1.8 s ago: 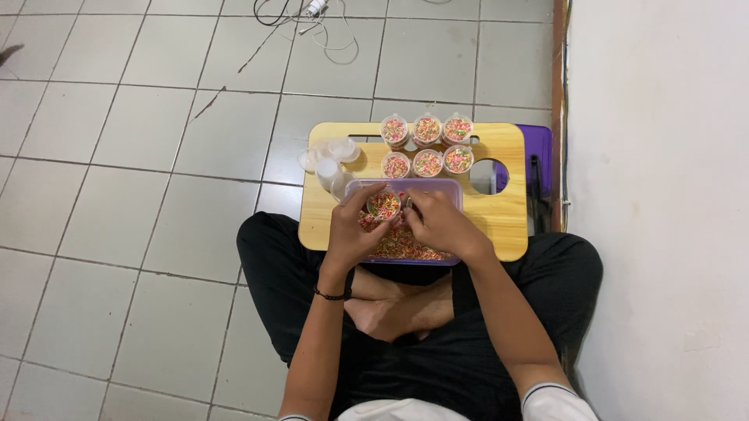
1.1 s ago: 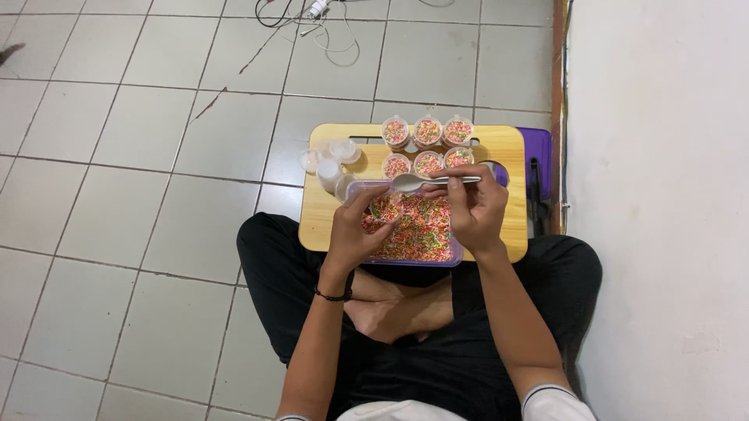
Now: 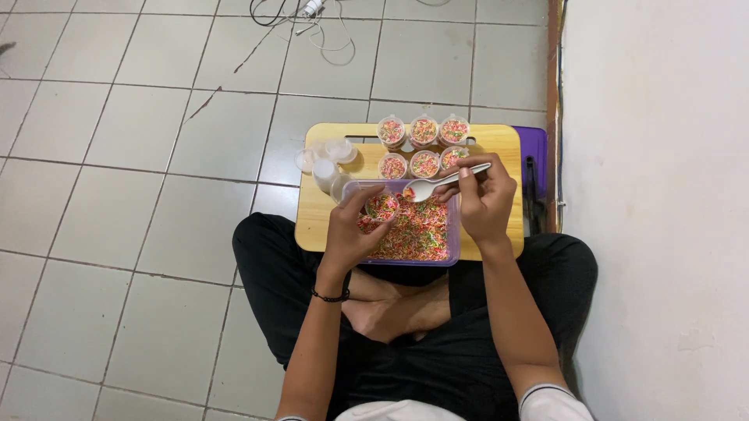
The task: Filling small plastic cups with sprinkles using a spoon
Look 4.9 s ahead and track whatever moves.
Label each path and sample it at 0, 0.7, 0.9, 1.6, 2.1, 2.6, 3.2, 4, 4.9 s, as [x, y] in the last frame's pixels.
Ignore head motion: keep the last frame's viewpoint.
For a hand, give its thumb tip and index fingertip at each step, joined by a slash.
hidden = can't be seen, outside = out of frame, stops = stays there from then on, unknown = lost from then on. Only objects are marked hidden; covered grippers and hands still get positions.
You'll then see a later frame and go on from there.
white plastic spoon: [441, 181] [426, 192] [404, 213] [421, 189] [423, 189] [424, 195] [437, 183] [432, 190] [405, 211]
right hand: [462, 169]/[458, 167] [432, 187]/[426, 185] [403, 211]/[398, 204] [442, 185]/[437, 182] [426, 183]/[422, 182] [433, 186]/[426, 182] [457, 187]/[454, 181] [445, 178]/[440, 176] [407, 216]/[400, 207]

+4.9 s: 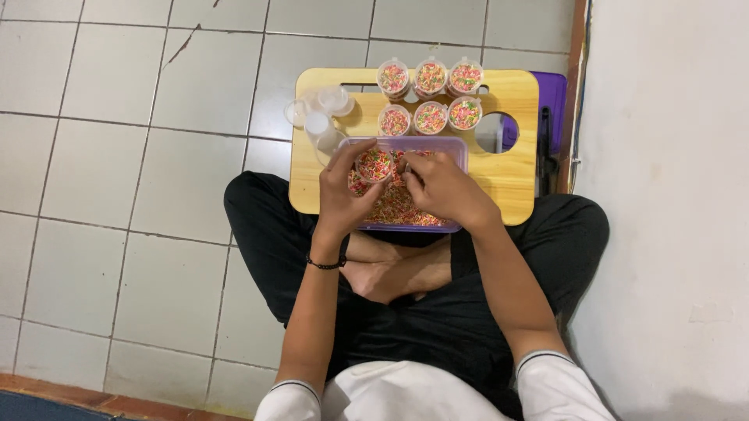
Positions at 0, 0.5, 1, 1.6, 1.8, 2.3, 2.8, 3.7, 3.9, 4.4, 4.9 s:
white plastic spoon: [406, 171] [446, 137] [437, 141] [414, 164] [413, 166] [408, 179] stops
small clear plastic cup with hinged lid: [376, 164] [375, 167] [384, 170] [364, 157] [366, 159] [370, 158] [385, 171] [378, 170] [384, 168] [397, 167] [395, 163]
left hand: [389, 177]/[376, 135] [392, 180]/[376, 140] [394, 184]/[385, 145] [383, 168]/[359, 129] [385, 173]/[364, 133] [382, 176]/[334, 126] [385, 191]/[327, 122] [384, 199]/[366, 147] [383, 182]/[367, 163] [393, 172]/[388, 159] [389, 169]/[390, 159]
right hand: [409, 176]/[401, 166] [468, 128]/[464, 125] [453, 138]/[445, 136] [412, 164]/[405, 156] [414, 170]/[410, 163] [424, 157]/[421, 135] [398, 188]/[399, 137] [390, 177]/[383, 177] [392, 174]/[388, 176] [402, 167]/[399, 167] [404, 168]/[397, 167]

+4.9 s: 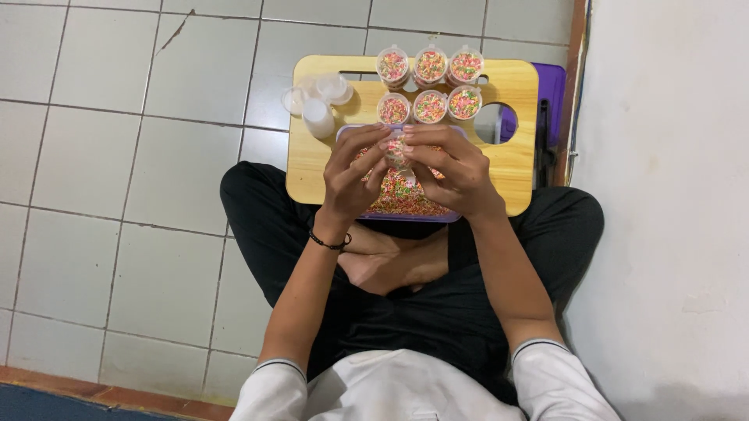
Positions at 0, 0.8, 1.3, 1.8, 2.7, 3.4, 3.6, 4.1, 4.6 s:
white plastic spoon: [410, 178] [410, 178] [410, 178] [410, 178] [414, 147] [411, 153] stops
small clear plastic cup with hinged lid: [398, 150] [485, 52] [473, 61] stops
small clear plastic cup with hinged lid: hidden hidden hidden hidden [307, 103] [300, 107] [304, 103] [304, 102] [360, 142]
left hand: [391, 156]/[392, 146] [387, 141]/[367, 122] [389, 140]/[370, 119] [383, 137]/[369, 119] [322, 111]/[300, 86] [303, 108]/[290, 87] [316, 106]/[304, 85] [316, 105]/[304, 84] [366, 152]/[349, 115]
right hand: [406, 155]/[400, 153] [478, 69]/[489, 64] [474, 76]/[478, 65] [479, 92]/[476, 86] [406, 153]/[396, 135] [405, 158]/[397, 148] [404, 158]/[396, 148] [405, 157]/[397, 148] [408, 152]/[401, 142]

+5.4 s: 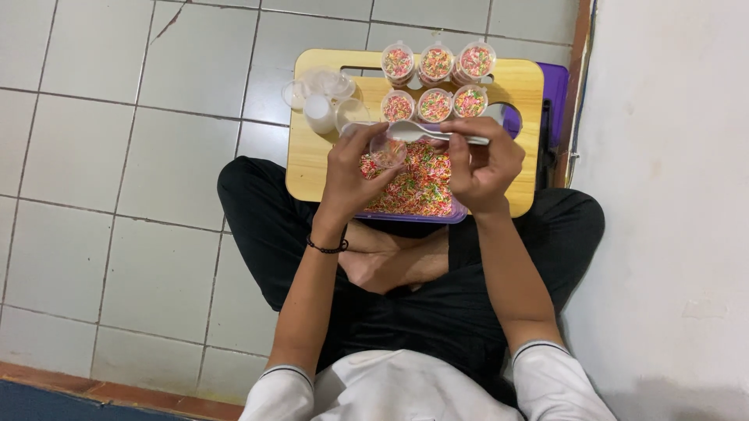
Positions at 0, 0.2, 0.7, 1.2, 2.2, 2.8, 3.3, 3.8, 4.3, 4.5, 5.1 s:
white plastic spoon: [433, 134] [447, 128] [422, 142] [446, 124] [455, 120] [409, 148] [455, 117] [418, 142] [438, 126] [461, 115] [411, 151]
small clear plastic cup with hinged lid: [387, 151] [378, 142] [375, 140] [388, 149] [381, 145] [379, 143] [381, 147] [378, 143] [378, 142] [382, 143] [370, 140]
left hand: [405, 167]/[388, 121] [401, 162]/[378, 116] [394, 154]/[368, 113] [406, 165]/[386, 121] [399, 161]/[376, 119] [395, 158]/[373, 117] [400, 161]/[379, 119] [398, 156]/[374, 115] [398, 155]/[373, 117] [401, 159]/[377, 118] [391, 149]/[364, 113]
right hand: [456, 131]/[456, 129] [465, 128]/[463, 125] [432, 130]/[425, 123] [472, 126]/[468, 122] [478, 116]/[469, 112] [407, 148]/[398, 145] [477, 115]/[471, 110] [424, 134]/[415, 132] [459, 115]/[452, 111] [482, 112]/[474, 109] [408, 151]/[402, 147]

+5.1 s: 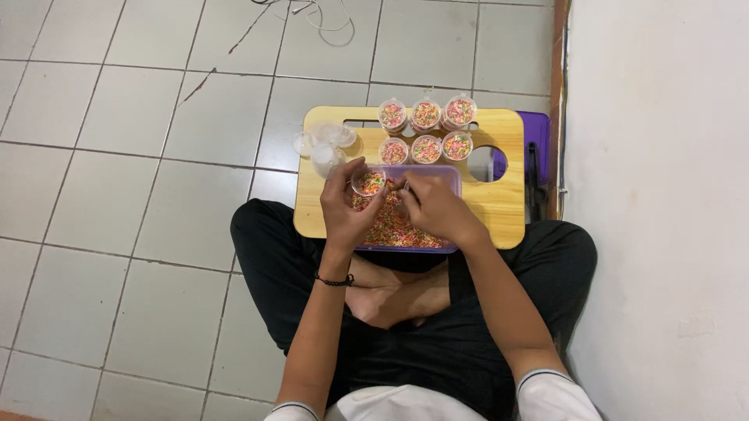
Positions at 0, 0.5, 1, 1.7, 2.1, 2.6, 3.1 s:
white plastic spoon: [405, 189] [433, 166] [438, 173] [419, 181] [403, 197] [408, 187] [440, 161]
small clear plastic cup with hinged lid: [369, 181] [376, 184] [384, 188] [374, 185] stops
left hand: [387, 189]/[363, 159] [396, 195]/[373, 161] [401, 203]/[382, 165] [393, 194]/[371, 162] stops
right hand: [403, 190]/[397, 187] [453, 155]/[448, 152] [450, 166]/[441, 164] [406, 178]/[409, 177] [399, 204]/[398, 201] [403, 184]/[398, 180] [461, 151]/[457, 147]

